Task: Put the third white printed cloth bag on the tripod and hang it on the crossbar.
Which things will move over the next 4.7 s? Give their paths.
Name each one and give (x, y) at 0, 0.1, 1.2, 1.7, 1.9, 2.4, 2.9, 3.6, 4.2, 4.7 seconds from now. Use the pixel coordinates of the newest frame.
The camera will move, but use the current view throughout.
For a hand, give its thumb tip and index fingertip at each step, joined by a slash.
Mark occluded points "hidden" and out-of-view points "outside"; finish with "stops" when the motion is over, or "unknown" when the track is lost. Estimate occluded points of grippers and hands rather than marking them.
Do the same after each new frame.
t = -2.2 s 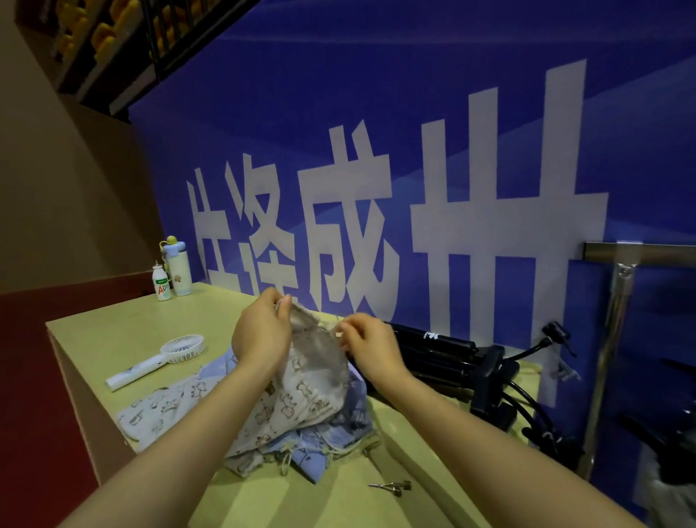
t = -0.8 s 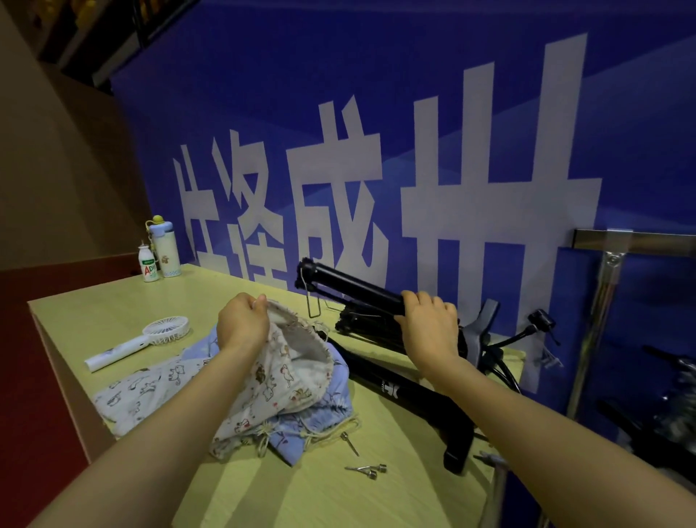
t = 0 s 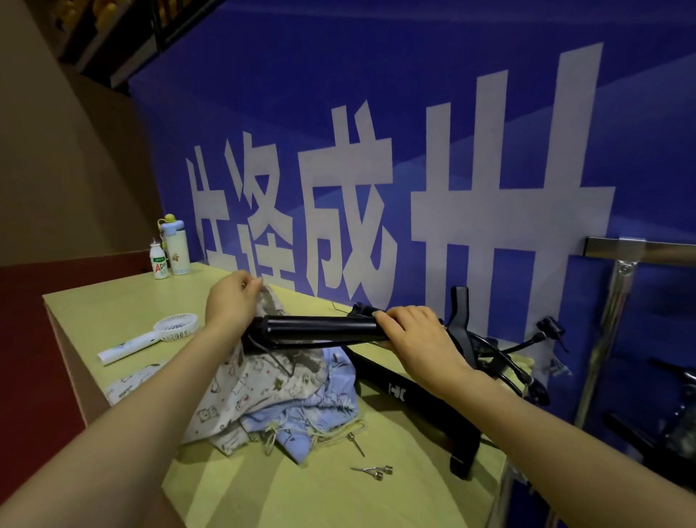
white printed drawstring bag: (256, 381) (256, 382) (258, 379) (249, 380) (244, 377) (235, 381) (249, 376) (248, 367) (257, 327) (233, 258)
black hand pump with hose: (353, 330) (351, 326) (323, 294) (288, 274) (279, 270) (271, 280) (272, 273) (264, 267) (263, 248) (248, 154)
left hand: (256, 275)/(255, 291) (256, 271)/(253, 287) (324, 322)/(302, 295) (292, 292)/(283, 279) (282, 289)/(274, 278) (280, 294)/(271, 273) (289, 263)/(286, 242) (277, 255)/(275, 245) (274, 240)/(272, 227) (268, 149)/(252, 131)
right hand: (386, 353)/(381, 320) (385, 343)/(378, 313) (324, 304)/(319, 291) (307, 356)/(313, 329) (319, 325)/(314, 328) (309, 273)/(299, 269) (316, 252)/(306, 245) (289, 310)/(296, 327) (303, 241)/(289, 237) (288, 165)/(275, 156)

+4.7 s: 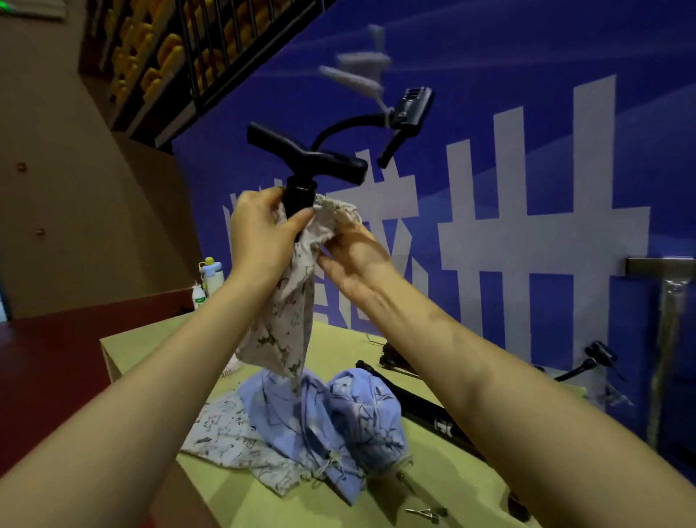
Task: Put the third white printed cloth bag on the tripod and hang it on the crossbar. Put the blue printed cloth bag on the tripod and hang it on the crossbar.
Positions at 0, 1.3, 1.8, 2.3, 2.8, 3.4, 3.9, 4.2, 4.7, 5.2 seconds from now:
white printed drawstring bag: (285, 305) outside outside hidden hidden outside outside outside hidden hidden
black hand pump with hose: (298, 216) outside outside outside outside outside hidden hidden hidden hidden
metal inflation needle: (435, 511) hidden hidden hidden hidden hidden hidden hidden (455, 493) hidden
left hand: (310, 204)/(294, 189) outside outside outside outside outside outside (627, 365)/(644, 391) (378, 453)/(360, 471) (364, 453)/(354, 462)
right hand: (326, 215)/(315, 209) outside outside outside outside outside outside (677, 365)/(686, 380) (440, 497)/(435, 486) (438, 490)/(442, 491)

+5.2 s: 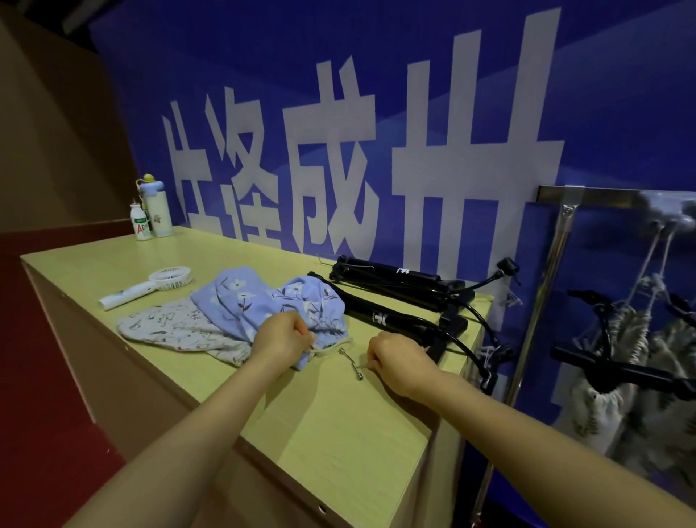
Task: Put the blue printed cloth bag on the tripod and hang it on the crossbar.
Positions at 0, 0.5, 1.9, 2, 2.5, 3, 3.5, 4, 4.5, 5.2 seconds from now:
blue floral drawstring bag: (313, 310) (307, 312) (278, 307) (280, 307) (300, 315) (294, 316) (291, 317) (295, 312) (302, 314) (294, 322)
black hand pump with hose: (383, 319) (383, 319) (383, 319) (383, 319) (387, 327) (376, 303) (390, 260) (389, 286) (368, 272) (334, 265)
left hand: (312, 333)/(302, 338) (294, 323)/(287, 321) (239, 198)/(239, 210) (243, 199)/(245, 211) (288, 227)/(289, 236) (276, 232)/(280, 243) (274, 230)/(277, 240) (299, 208)/(298, 220) (332, 217)/(326, 227) (336, 270)/(329, 249)
right hand: (370, 356)/(373, 358) (330, 310)/(325, 323) (285, 249)/(295, 256) (289, 227)/(294, 243) (362, 312)/(374, 301) (370, 299)/(381, 301) (394, 258)/(400, 253) (409, 289)/(408, 282) (375, 274)/(383, 268) (341, 247)/(334, 230)

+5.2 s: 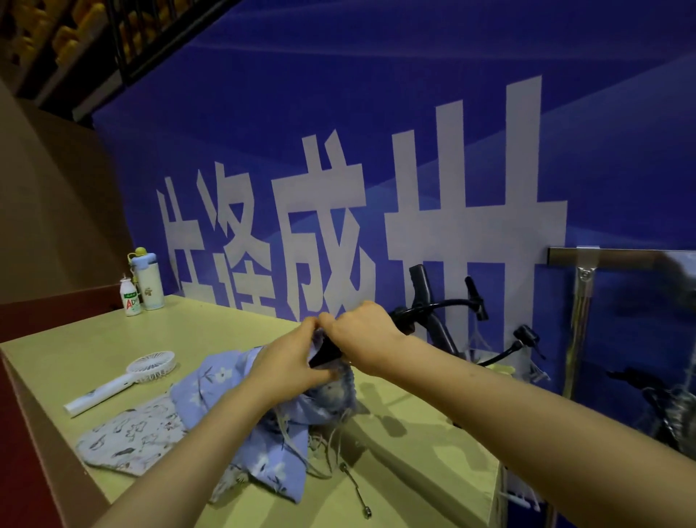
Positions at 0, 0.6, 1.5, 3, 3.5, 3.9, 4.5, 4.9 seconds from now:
blue floral drawstring bag: (288, 425) (285, 426) (259, 401) hidden hidden hidden hidden outside
black hand pump with hose: (332, 348) (313, 346) (228, 304) outside hidden hidden outside outside
left hand: (332, 365)/(323, 338) (317, 348)/(312, 327) (250, 307)/(230, 292) outside outside outside outside outside
right hand: (336, 337)/(327, 317) (322, 331)/(318, 322) (287, 280)/(276, 279) outside outside outside outside outside

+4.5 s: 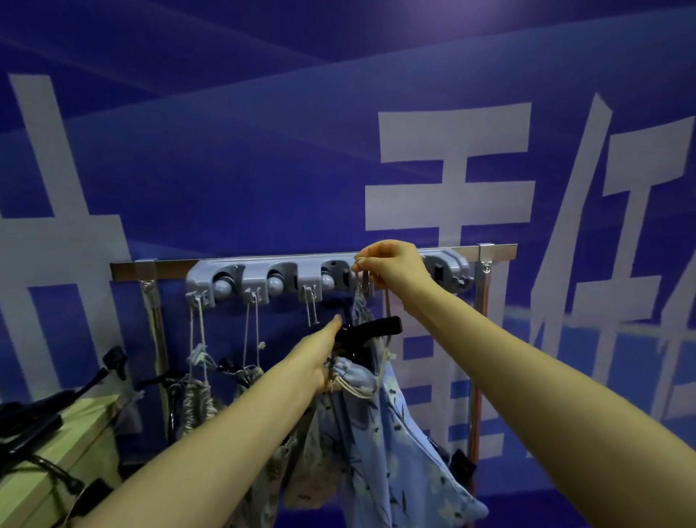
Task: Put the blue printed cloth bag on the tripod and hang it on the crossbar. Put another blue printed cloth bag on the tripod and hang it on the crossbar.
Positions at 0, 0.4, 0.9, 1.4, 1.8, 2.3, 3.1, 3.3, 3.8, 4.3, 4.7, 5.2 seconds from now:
blue floral drawstring bag: (391, 457) (379, 443) (334, 504) stops
black hand pump with hose: (359, 354) (366, 370) (346, 425) (346, 425) hidden hidden hidden hidden hidden hidden hidden hidden
left hand: (345, 313)/(350, 346) (347, 330)/(351, 364) (312, 345)/(316, 377) outside outside outside outside unknown
right hand: (360, 263)/(356, 261) (378, 284)/(367, 276) (356, 296)/(354, 287) outside outside outside outside outside outside outside outside outside

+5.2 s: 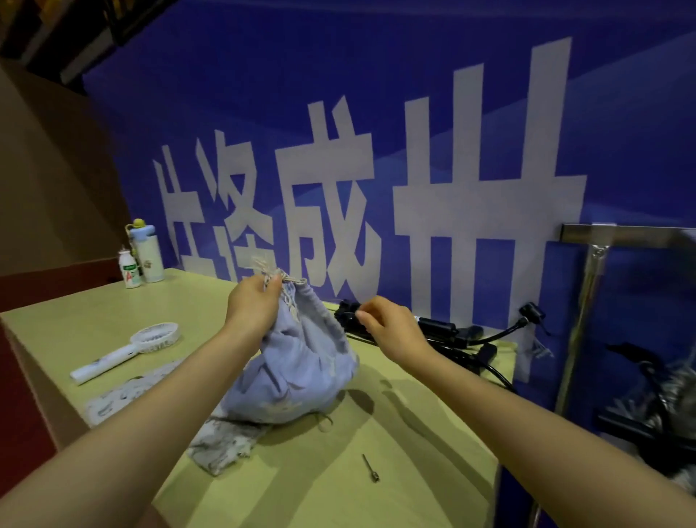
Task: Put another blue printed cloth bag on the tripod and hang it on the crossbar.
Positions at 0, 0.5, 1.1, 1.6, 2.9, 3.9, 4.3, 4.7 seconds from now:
blue floral drawstring bag: (294, 365) (304, 372) (288, 374) (275, 366) (314, 379) (532, 369) outside hidden
black hand pump with hose: (435, 348) (414, 338) (404, 332) (410, 318) (377, 320) outside outside hidden
left hand: (275, 269)/(276, 293) (303, 283)/(296, 303) (274, 287)/(277, 307) (236, 285)/(238, 311) (361, 330)/(355, 321) (646, 82)/(650, 124) outside unknown
right hand: (358, 310)/(360, 313) (407, 347)/(411, 337) (403, 340)/(409, 333) (421, 329)/(416, 311) (366, 311)/(363, 296) outside outside unknown

